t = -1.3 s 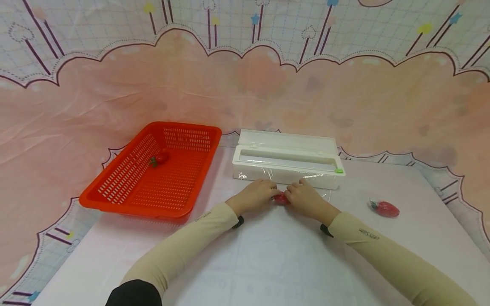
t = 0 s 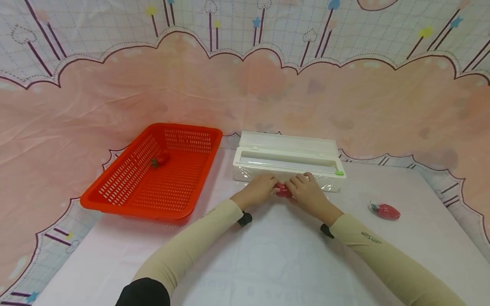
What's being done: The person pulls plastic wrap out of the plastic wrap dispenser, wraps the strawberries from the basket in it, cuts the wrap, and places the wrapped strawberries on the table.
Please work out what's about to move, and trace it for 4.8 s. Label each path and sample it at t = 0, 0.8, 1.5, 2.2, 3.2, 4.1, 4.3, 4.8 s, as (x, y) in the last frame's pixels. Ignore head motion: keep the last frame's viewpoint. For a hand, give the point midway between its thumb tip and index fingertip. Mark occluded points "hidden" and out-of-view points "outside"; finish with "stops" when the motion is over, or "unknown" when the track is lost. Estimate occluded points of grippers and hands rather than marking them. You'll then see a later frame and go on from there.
right hand: (282, 190) (282, 188) (289, 190) (285, 190) (282, 190) (295, 190) (300, 189) (319, 178)

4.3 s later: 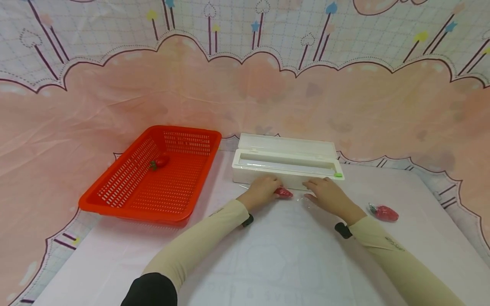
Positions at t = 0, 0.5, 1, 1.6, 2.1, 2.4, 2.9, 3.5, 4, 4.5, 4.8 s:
clear plastic wrap sheet: (289, 185) (290, 188) (293, 189) (311, 196) stops
green sliding cutter: (338, 175) (338, 175) (338, 175) (338, 175) (337, 175) (338, 175) (338, 175) (334, 174) (326, 172) (297, 170) (288, 169)
left hand: (275, 191) (275, 193) (279, 191) (311, 177) (326, 171) (329, 174) (330, 172) (325, 171) (319, 170) (292, 169) (283, 168)
right hand: (299, 190) (318, 180) (329, 174) (320, 175) stops

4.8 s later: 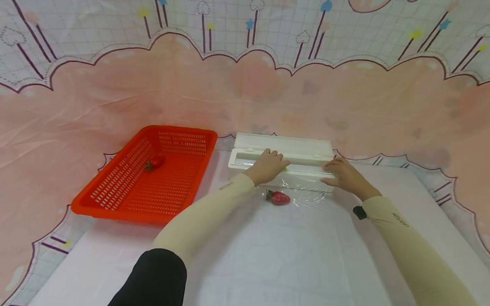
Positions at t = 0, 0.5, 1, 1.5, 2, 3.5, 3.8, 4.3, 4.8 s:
red strawberry: (279, 198) (279, 198) (279, 198) (279, 198) (279, 198) (281, 198) (280, 202) (281, 209) (282, 214)
clear plastic wrap sheet: (287, 188) (287, 188) (287, 188) (287, 188) (287, 188) (283, 187) (282, 192) (283, 198) (283, 205)
green sliding cutter: (284, 168) hidden hidden hidden hidden (233, 162) stops
left hand: (279, 167) (258, 164) (249, 162) (232, 159) (229, 160) (272, 195) (271, 198) (272, 212) (271, 217)
right hand: (317, 175) (318, 175) (318, 175) (317, 175) (318, 174) (283, 198) (282, 203) (282, 209) (281, 213)

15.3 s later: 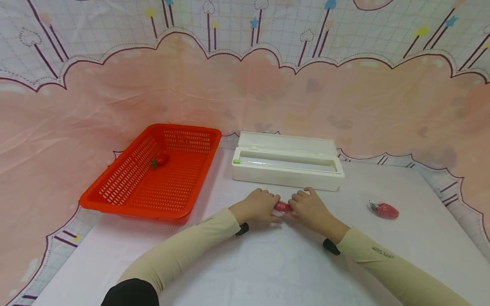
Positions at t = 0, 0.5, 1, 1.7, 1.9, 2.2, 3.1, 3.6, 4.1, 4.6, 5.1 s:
red strawberry: (282, 207) (284, 206) (284, 207) (288, 206) (290, 206) (298, 207) (368, 215) (385, 226) (396, 231) stops
clear plastic wrap sheet: (281, 209) (284, 208) (284, 207) (288, 206) (290, 206) (298, 207) (368, 215) (385, 226) (396, 231) stops
left hand: (273, 211) (271, 206) (273, 209) (276, 209) (278, 209) (288, 209) (352, 214) (372, 223) (380, 231) (383, 231) (365, 221)
right hand: (283, 211) (284, 209) (286, 206) (292, 203) (295, 204) (303, 205) (370, 220) (382, 229) unknown

